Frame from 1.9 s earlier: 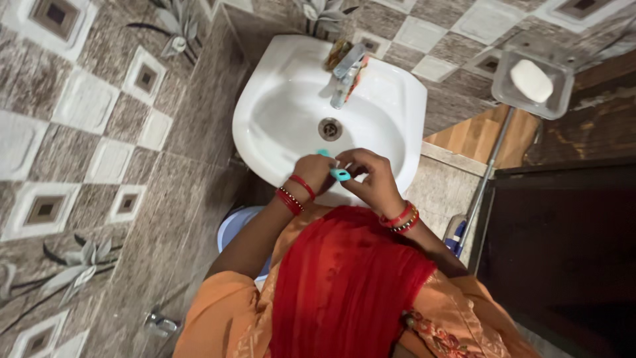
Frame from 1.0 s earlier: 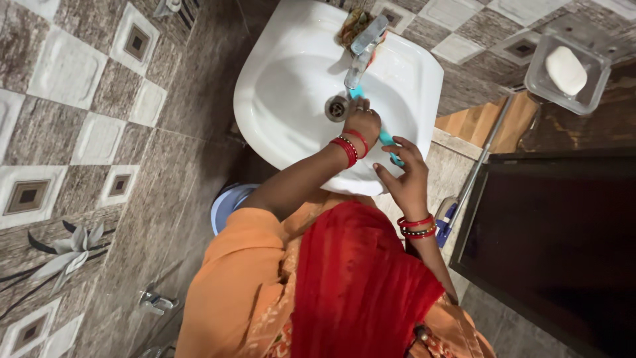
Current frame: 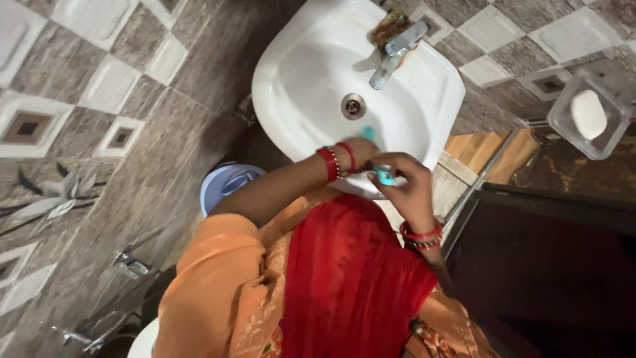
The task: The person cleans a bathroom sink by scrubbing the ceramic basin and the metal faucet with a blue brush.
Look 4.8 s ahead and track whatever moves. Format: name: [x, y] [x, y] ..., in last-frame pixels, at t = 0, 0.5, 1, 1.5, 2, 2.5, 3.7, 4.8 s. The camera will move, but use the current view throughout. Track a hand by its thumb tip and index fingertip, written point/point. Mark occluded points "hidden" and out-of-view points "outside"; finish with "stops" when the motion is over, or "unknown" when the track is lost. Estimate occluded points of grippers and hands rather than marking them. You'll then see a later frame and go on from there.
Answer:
turquoise scrub brush: [376, 159] [383, 139] [336, 158] [396, 176] [355, 127] [349, 157] [328, 151] [350, 153]
left hand: [371, 168]/[368, 164] [380, 134]/[377, 131] [334, 160]/[332, 157] [387, 180]/[388, 179] [352, 118]/[352, 110] [350, 160]/[348, 161] [323, 154]/[323, 153] [342, 150]/[341, 153]
right hand: [371, 175]/[377, 160] [387, 169]/[394, 157] [338, 179]/[343, 162] [393, 193]/[399, 179] [365, 175]/[370, 164] [345, 180]/[358, 176] [334, 181]/[336, 164] [365, 181]/[368, 174]

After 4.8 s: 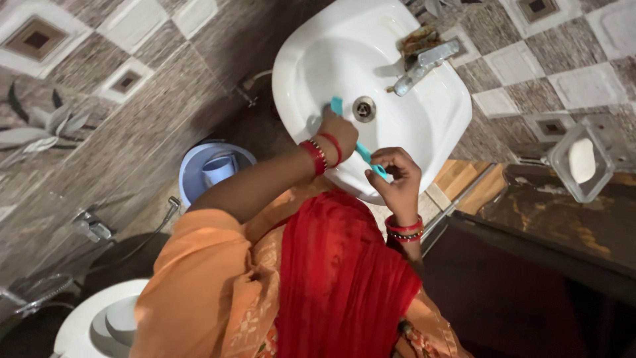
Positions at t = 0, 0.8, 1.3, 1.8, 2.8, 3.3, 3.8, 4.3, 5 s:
turquoise scrub brush: [356, 142] [421, 171] [366, 144] [385, 134] [472, 125] [490, 148] [483, 139] [485, 140] [485, 120]
left hand: [345, 139]/[343, 142] [402, 172]/[400, 171] [356, 142]/[354, 139] [373, 130]/[372, 128] [457, 115]/[459, 110] [479, 135]/[480, 124] [469, 127]/[473, 115] [474, 126]/[480, 112] [473, 113]/[475, 97]
right hand: [369, 172]/[374, 165] [445, 177]/[451, 178] [383, 171]/[390, 158] [397, 163]/[406, 155] [477, 163]/[491, 156] [492, 183]/[504, 180] [479, 174]/[490, 171] [479, 171]/[490, 172] [485, 153]/[496, 158]

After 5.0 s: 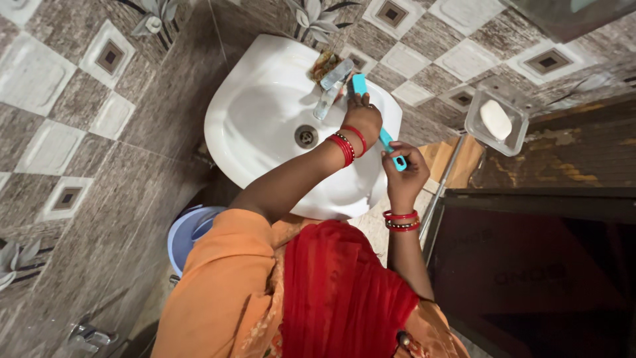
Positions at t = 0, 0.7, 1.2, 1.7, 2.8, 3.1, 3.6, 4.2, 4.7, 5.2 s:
turquoise scrub brush: [378, 125] [383, 158] [386, 147] [383, 145] [393, 155] [389, 142] [391, 151] [425, 177] [438, 179] [448, 184]
crumpled multicoloured rag: [326, 66] [326, 66] [326, 66] [326, 66] [363, 94] [357, 91] [344, 92] [340, 71] [320, 49] [319, 75]
left hand: [371, 121]/[368, 107] [378, 149]/[378, 133] [379, 140]/[380, 123] [380, 137]/[382, 123] [388, 147]/[391, 131] [379, 131]/[388, 111] [358, 112]/[356, 101] [360, 90]/[364, 82] [374, 71]/[371, 65] [373, 99]/[373, 84]
right hand: [383, 155]/[392, 157] [381, 191]/[388, 190] [389, 181]/[392, 180] [376, 182]/[382, 182] [393, 194]/[397, 191] [390, 181]/[395, 177] [410, 180]/[415, 176] [444, 209]/[451, 208] [458, 209]/[465, 208] [468, 211]/[473, 210]

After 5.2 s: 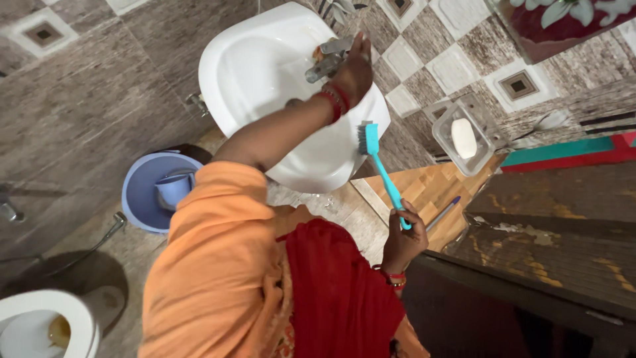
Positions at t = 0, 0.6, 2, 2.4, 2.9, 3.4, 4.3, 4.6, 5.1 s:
turquoise scrub brush: [386, 176] [391, 152] [357, 120] [358, 124] [357, 121] [363, 135] [383, 200] [378, 177] [348, 197]
crumpled multicoloured rag: [328, 58] [342, 62] stops
left hand: [354, 77]/[359, 64] [385, 167]/[404, 149] [357, 136]/[366, 122] [357, 140]/[364, 126] [356, 141]/[363, 126] [364, 155]/[371, 136] [386, 213]/[377, 197] [382, 194]/[379, 172] [353, 210]/[347, 190]
right hand: [394, 210]/[399, 211] [392, 183]/[396, 183] [354, 152]/[366, 144] [358, 150]/[373, 142] [355, 147]/[366, 139] [362, 161]/[370, 154] [399, 224]/[409, 220] [393, 211]/[400, 205] [369, 223]/[378, 224]

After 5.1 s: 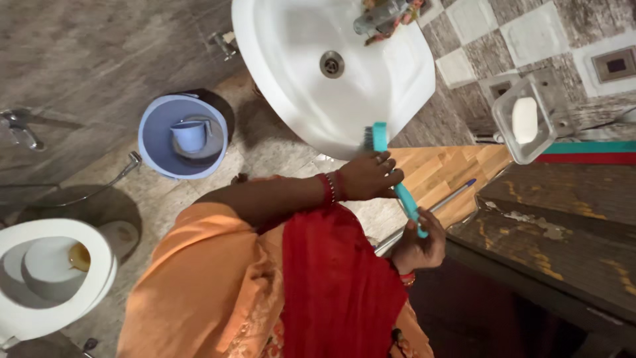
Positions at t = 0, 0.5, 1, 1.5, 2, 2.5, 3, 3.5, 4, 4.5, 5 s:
turquoise scrub brush: [396, 182] [355, 186] [309, 130] [300, 129] [257, 54] outside outside outside outside outside outside
left hand: [396, 194]/[395, 173] [355, 203]/[353, 183] [315, 149]/[310, 122] [304, 146]/[305, 117] [275, 72]/[264, 45] [296, 22]/[288, 2] outside outside outside outside outside
right hand: [415, 213]/[425, 216] [370, 224]/[378, 222] [330, 167]/[335, 166] [318, 162]/[324, 160] [280, 98]/[284, 87] [299, 39]/[301, 25] outside outside outside outside outside

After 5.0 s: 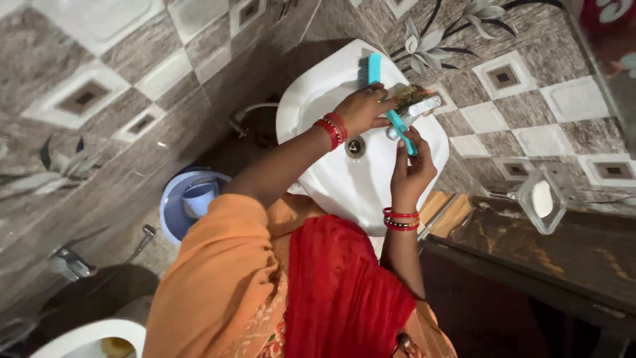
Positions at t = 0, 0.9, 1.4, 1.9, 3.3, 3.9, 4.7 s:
turquoise scrub brush: [388, 107] [347, 182] [361, 191] [369, 199] [389, 239] [403, 243] [398, 222]
left hand: [388, 123]/[392, 104] [358, 190]/[345, 177] [370, 198]/[358, 188] [378, 206]/[368, 196] [387, 249]/[377, 236] [398, 252]/[394, 241] [404, 229]/[395, 211]
right hand: [402, 143]/[407, 135] [370, 203]/[372, 192] [390, 224]/[399, 208] [396, 228]/[400, 216] [417, 262]/[434, 255] [436, 270]/[447, 262] [421, 265]/[429, 252]

